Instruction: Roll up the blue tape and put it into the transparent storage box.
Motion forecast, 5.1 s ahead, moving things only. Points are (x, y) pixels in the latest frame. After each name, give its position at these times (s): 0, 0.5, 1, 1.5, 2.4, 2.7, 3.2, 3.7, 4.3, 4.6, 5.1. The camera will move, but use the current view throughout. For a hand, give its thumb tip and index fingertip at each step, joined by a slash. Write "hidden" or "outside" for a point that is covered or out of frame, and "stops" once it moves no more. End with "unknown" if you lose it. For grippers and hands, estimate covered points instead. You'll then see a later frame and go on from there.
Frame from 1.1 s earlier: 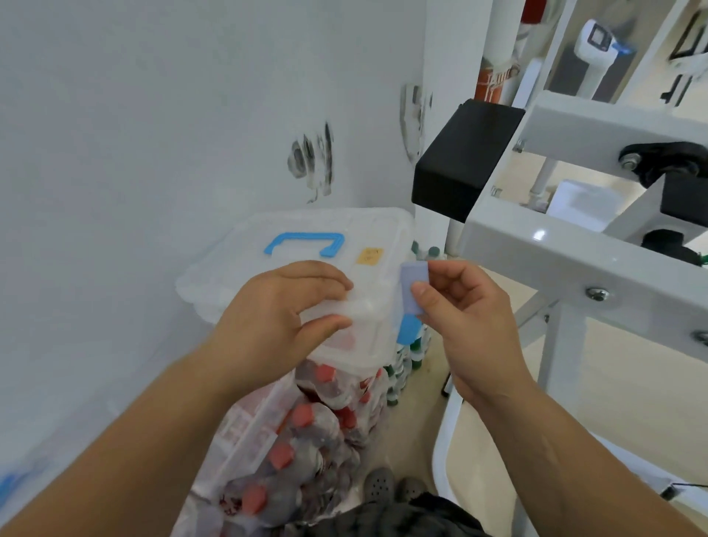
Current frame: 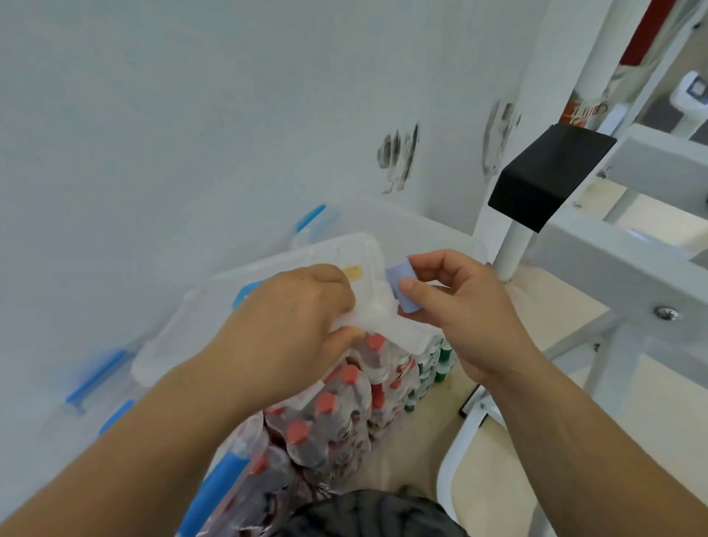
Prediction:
rolled blue tape: (403, 285) (339, 294) (361, 262) (341, 267) (328, 282) hidden hidden hidden hidden hidden hidden
translucent box lid with blue handle: (263, 312) (218, 349) (222, 328) (235, 330) (237, 326) (235, 325) (230, 341) (223, 350) (231, 319) (318, 281) (383, 249)
left hand: (362, 331)/(342, 320) (329, 351)/(306, 338) (328, 291)/(307, 288) (332, 274)/(302, 248) (331, 273)/(304, 255) (331, 270)/(305, 239) (215, 326)/(182, 297) (185, 384)/(150, 351) (193, 364)/(159, 313) (281, 311)/(261, 256) (343, 250)/(350, 212)
right hand: (404, 282)/(405, 267) (336, 288)/(342, 277) (354, 255)/(361, 249) (334, 272)/(345, 263) (333, 279)/(333, 284) (335, 248)/(336, 256) (277, 295)/(287, 283) (253, 331)/(273, 292) (265, 321)/(286, 266) (349, 303)/(375, 253) (423, 286)/(450, 251)

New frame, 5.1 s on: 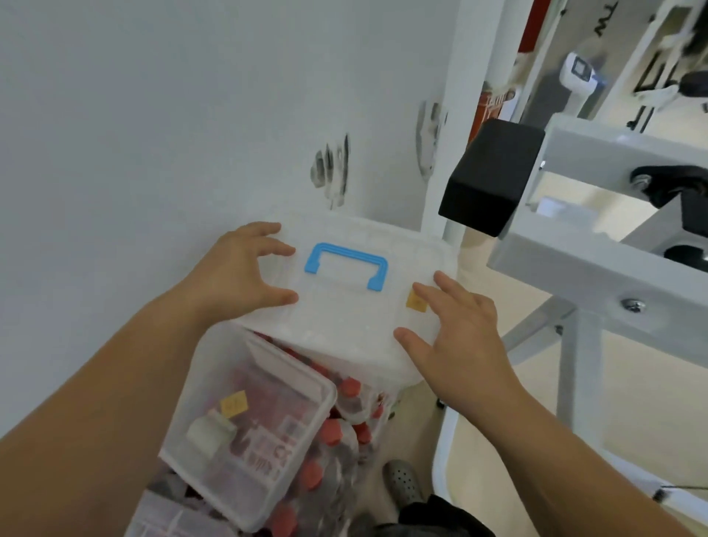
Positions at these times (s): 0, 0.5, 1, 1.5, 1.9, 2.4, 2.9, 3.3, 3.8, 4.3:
translucent box lid with blue handle: (343, 290) (345, 296) (344, 301) (341, 301) (346, 300) (346, 303) (347, 303) (344, 305) (350, 300) (352, 302)
left hand: (297, 299)/(295, 251) (295, 290)/(305, 246) (305, 288)/(314, 243) (403, 371)/(400, 302) (411, 402)/(406, 309) (415, 402)/(412, 338) (417, 377)/(419, 335) (363, 327)/(357, 298) (277, 285)/(254, 257) (287, 281)/(250, 250)
right hand: (398, 327)/(417, 279) (394, 337)/(410, 302) (374, 356)/(404, 285) (411, 332)/(441, 272) (444, 346)/(461, 316) (452, 333)/(440, 320) (438, 327)/(443, 316) (424, 309)/(448, 280) (298, 299)/(294, 264) (304, 314)/(306, 267)

